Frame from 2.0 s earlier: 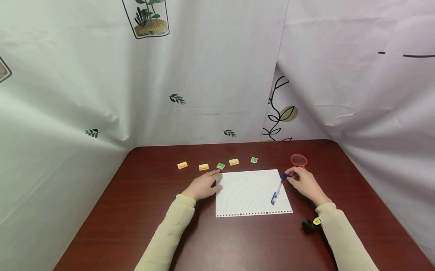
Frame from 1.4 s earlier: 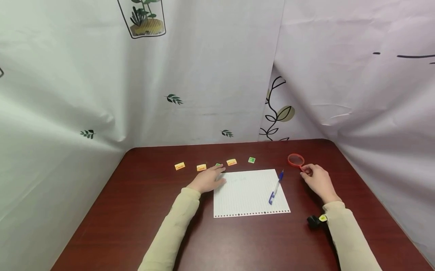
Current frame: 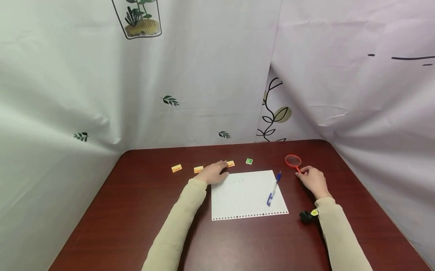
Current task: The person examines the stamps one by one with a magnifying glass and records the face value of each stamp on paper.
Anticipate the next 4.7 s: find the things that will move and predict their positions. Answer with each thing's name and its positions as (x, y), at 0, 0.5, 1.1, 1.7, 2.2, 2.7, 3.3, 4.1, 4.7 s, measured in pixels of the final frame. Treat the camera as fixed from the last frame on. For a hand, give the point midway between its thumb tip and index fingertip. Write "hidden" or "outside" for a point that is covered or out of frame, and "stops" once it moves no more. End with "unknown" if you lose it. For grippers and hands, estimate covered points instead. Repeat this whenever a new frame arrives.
red magnifying glass: (296, 164) (292, 166) (291, 154) (266, 144) (245, 148) (240, 153) (237, 159) (236, 163) (236, 164)
right hand: (299, 174) (299, 176) (298, 164) (272, 153) (251, 157) (246, 162) (243, 167) (242, 171) (242, 172)

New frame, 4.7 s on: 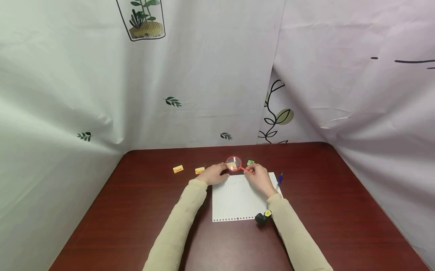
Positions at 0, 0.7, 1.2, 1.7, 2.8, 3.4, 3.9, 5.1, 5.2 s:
red magnifying glass: (237, 166) (237, 166) (237, 166) (237, 163) (259, 159) (286, 161) (300, 168) (304, 173) (304, 174)
right hand: (243, 173) (243, 174) (243, 174) (244, 170) (267, 168) (295, 169) (309, 177) (312, 184) (312, 184)

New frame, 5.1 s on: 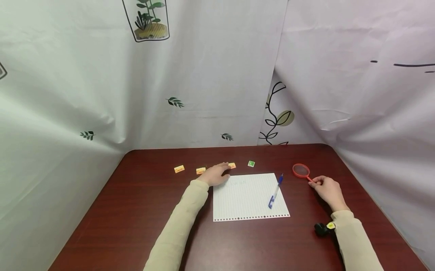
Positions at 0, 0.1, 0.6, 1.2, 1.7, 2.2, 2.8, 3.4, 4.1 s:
blue ballpoint pen: (276, 192) (276, 192) (276, 192) (276, 192) (276, 192) (276, 192) (276, 192) (269, 191) (262, 187)
left hand: (227, 173) (227, 173) (228, 178) (222, 186) (217, 189) (216, 191) stops
right hand: (312, 185) (312, 185) (312, 179) (298, 178) (287, 181) (282, 184) (279, 183) (274, 186) (273, 188)

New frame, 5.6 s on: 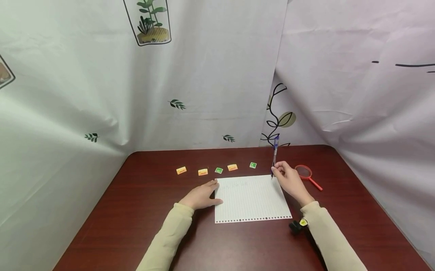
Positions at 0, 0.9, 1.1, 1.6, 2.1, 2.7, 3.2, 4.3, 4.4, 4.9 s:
blue ballpoint pen: (275, 157) (275, 168) (273, 170) (273, 173) (271, 173) (269, 174) (269, 173) (271, 173) stops
right hand: (272, 170) (263, 175) (261, 176) (259, 178) (258, 179) (257, 179) (258, 179) stops

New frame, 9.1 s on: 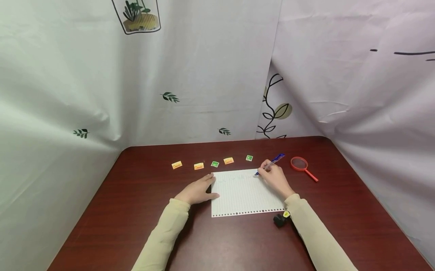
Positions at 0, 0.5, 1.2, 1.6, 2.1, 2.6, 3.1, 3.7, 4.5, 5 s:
blue ballpoint pen: (270, 165) (272, 164) (272, 164) (273, 164) (277, 161) (282, 163) (288, 170) (292, 176) (291, 181) (291, 183)
right hand: (258, 171) (261, 171) (261, 170) (262, 170) (264, 164) (271, 159) (279, 165) (284, 171) (285, 177) (285, 178)

